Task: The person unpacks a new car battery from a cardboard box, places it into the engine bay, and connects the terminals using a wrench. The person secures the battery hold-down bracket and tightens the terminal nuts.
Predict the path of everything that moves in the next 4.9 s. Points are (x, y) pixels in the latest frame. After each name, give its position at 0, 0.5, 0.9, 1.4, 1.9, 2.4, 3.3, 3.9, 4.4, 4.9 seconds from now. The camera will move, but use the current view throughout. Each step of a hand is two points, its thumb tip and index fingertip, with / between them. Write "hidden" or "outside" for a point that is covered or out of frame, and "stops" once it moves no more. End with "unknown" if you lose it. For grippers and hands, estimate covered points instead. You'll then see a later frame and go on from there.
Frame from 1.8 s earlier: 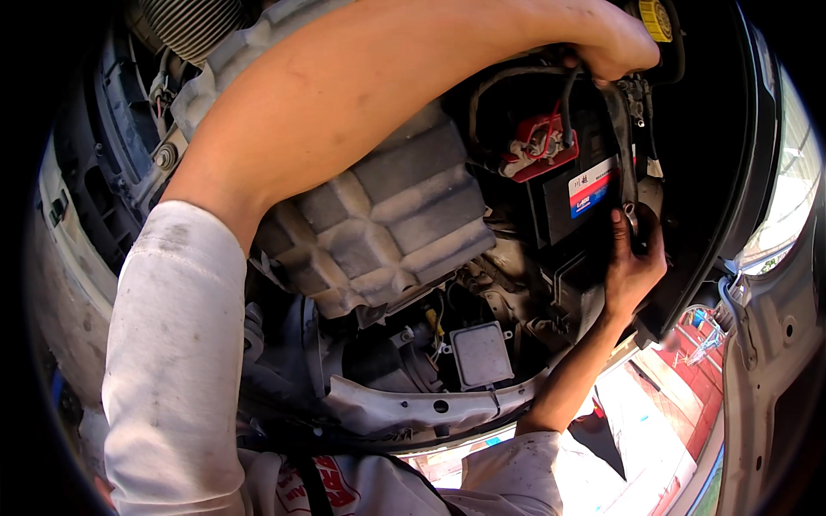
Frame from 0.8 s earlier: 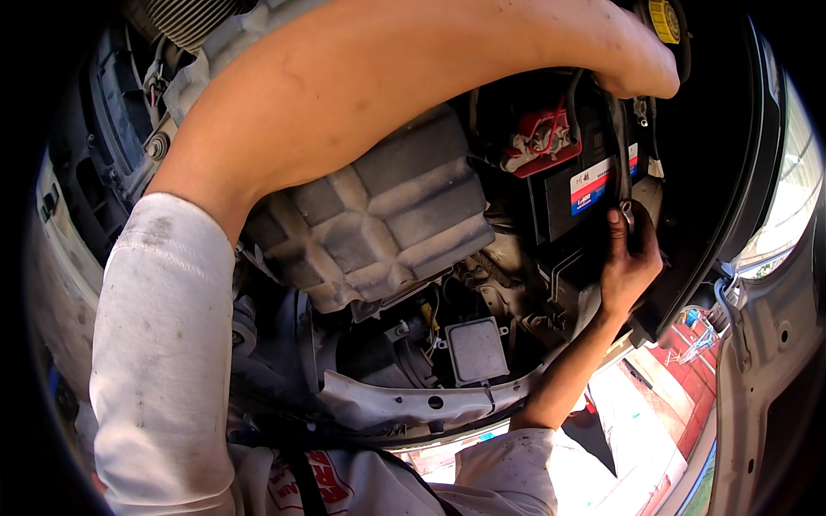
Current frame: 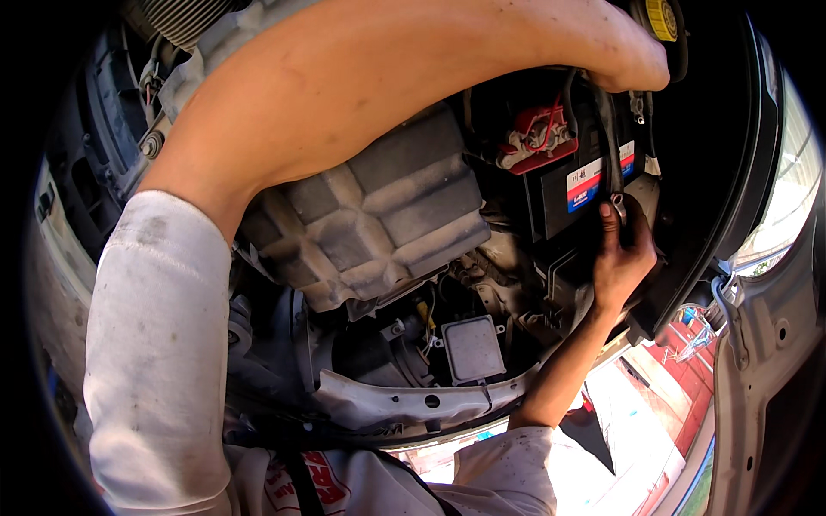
silver ring wrench: (622, 212) (628, 213) (629, 216) (623, 222) (612, 211) (609, 208) (611, 202) (603, 194) stops
left hand: (597, 77)/(609, 74) (578, 64)/(592, 70) (581, 66)/(595, 73) (589, 69)/(594, 66) (576, 58)/(585, 50) (538, 63)/(527, 71) (542, 74)/(530, 79) (522, 61)/(514, 62) (506, 62)/(501, 63) (485, 59)/(483, 59)
right hand: (606, 203)/(623, 198) (607, 200)/(632, 197) (611, 201)/(639, 198) (613, 204)/(643, 196) (605, 206)/(640, 190) (603, 205)/(639, 191) (606, 198)/(636, 191) (601, 197)/(632, 185) (596, 196)/(625, 181) (596, 198)/(624, 187)

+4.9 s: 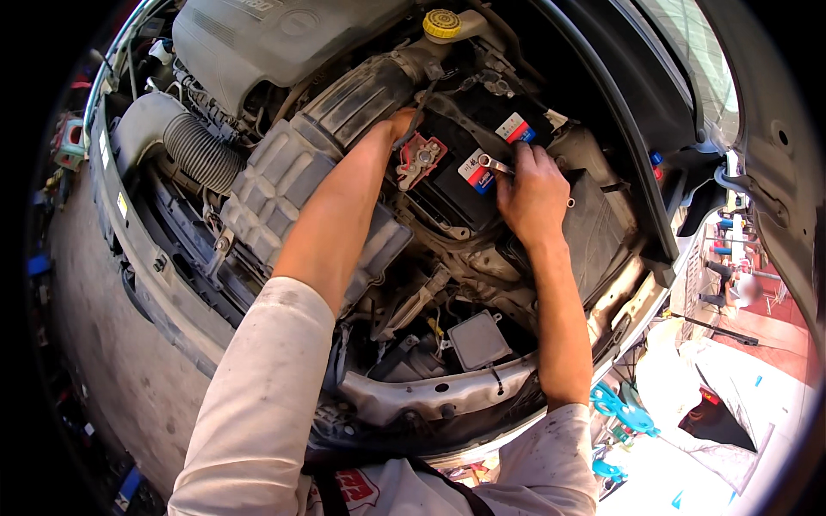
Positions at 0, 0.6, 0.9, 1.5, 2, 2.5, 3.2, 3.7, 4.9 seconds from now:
silver ring wrench: (502, 168) (515, 164) (525, 168) (530, 175) (538, 176) (518, 173) (503, 172) (500, 172) (515, 171)
black battery hold-down bracket: (475, 129) (476, 124) (482, 125) (486, 128) (495, 128) (476, 126) (475, 130) (471, 125) (466, 127)
left hand: (418, 128)/(418, 129) (421, 107)/(424, 116) (420, 96)/(429, 109) (404, 63)/(396, 82) (404, 84)/(411, 104) (433, 118)/(433, 122) (424, 115)/(426, 119) (421, 114)/(422, 119) (434, 108)/(439, 117)
right hand: (503, 172)/(516, 147) (515, 164)/(533, 149) (516, 171)/(533, 160) (518, 177)/(535, 163) (521, 178)/(540, 164) (508, 176)/(527, 171) (500, 175)/(516, 175) (498, 176)/(515, 175) (507, 165)/(527, 158)

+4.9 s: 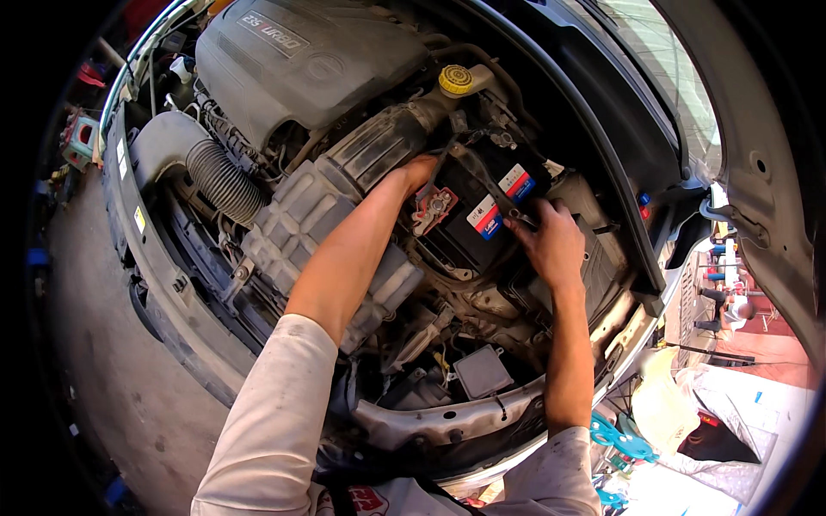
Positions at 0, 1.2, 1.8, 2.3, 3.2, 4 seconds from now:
silver ring wrench: (527, 221) (470, 141) (476, 133) (476, 125) (483, 134) (513, 183)
black battery hold-down bracket: (485, 179) (512, 200) (523, 188) (529, 181) (515, 182) (492, 171)
left hand: (454, 157)/(457, 166) (322, 119)/(337, 136) (332, 129)/(334, 141) (334, 127)/(332, 137) (329, 135)/(327, 144) (326, 139)/(328, 147)
right hand: (520, 216)/(537, 209) (470, 148)/(470, 133) (471, 151)/(472, 138) (476, 142)/(471, 134) (471, 148)/(482, 140) (496, 187)/(507, 171)

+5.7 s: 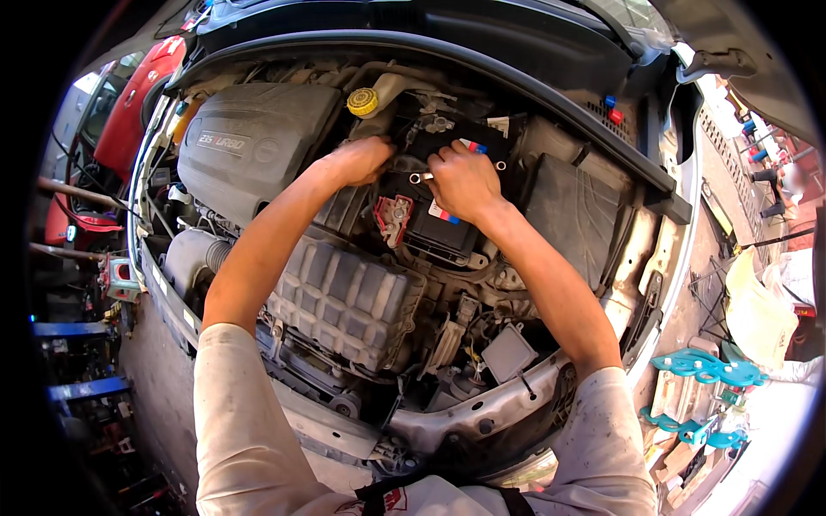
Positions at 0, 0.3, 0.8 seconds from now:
left hand: (382, 166)/(384, 158) (380, 160)/(380, 147) (378, 164)/(396, 170)

